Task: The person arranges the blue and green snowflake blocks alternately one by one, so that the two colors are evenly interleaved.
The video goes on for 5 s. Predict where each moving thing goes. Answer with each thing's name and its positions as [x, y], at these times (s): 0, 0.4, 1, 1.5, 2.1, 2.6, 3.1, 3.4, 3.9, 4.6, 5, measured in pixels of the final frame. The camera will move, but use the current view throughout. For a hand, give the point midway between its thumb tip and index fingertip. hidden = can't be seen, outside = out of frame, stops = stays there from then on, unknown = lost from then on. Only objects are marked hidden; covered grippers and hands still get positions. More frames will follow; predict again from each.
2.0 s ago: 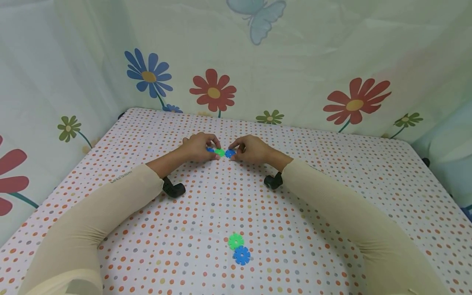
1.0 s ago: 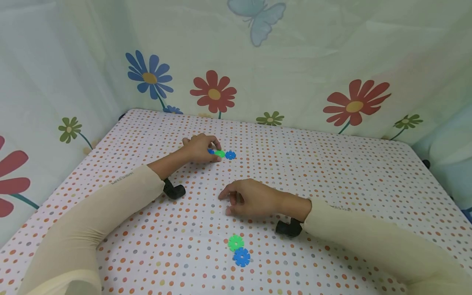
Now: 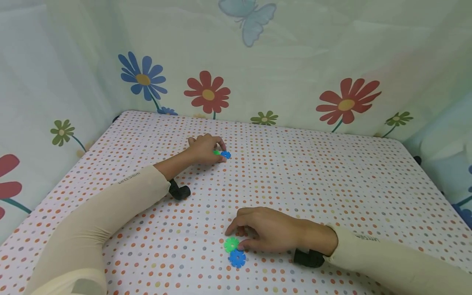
green snowflake block: [232, 245] [232, 245] [231, 247] [232, 248] [232, 242] [238, 212] [241, 184] [240, 167] [236, 153] stops
right hand: [242, 242] [243, 244] [240, 248] [241, 249] [242, 244] [247, 214] [250, 184] [250, 166] [247, 152] stops

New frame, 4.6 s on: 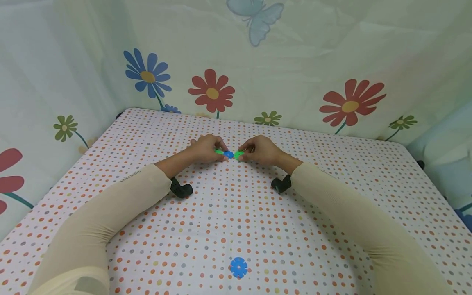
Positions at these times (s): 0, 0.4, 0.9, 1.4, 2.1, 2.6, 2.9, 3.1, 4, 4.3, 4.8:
left hand: [237, 154] [237, 154] [237, 154] [237, 155] [237, 155] [238, 155] [241, 155] [243, 156] [248, 156] stops
right hand: [249, 155] [249, 155] [249, 155] [249, 155] [245, 188] [248, 239] [247, 260] [247, 265] [240, 274] [241, 273] [244, 273]

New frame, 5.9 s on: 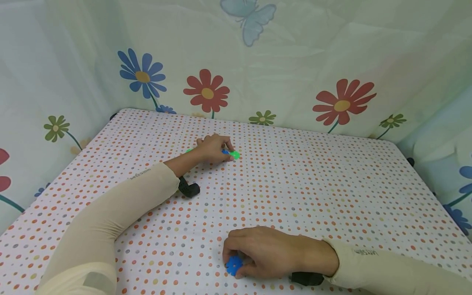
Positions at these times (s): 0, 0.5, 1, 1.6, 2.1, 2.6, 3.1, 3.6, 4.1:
blue snowflake block: [234, 265] [236, 267] [233, 267] [236, 256] [241, 211] [245, 176] [249, 152] [245, 154] [245, 155]
right hand: [241, 272] [242, 273] [240, 271] [243, 259] [248, 213] [254, 176] [258, 153] [254, 155] [254, 156]

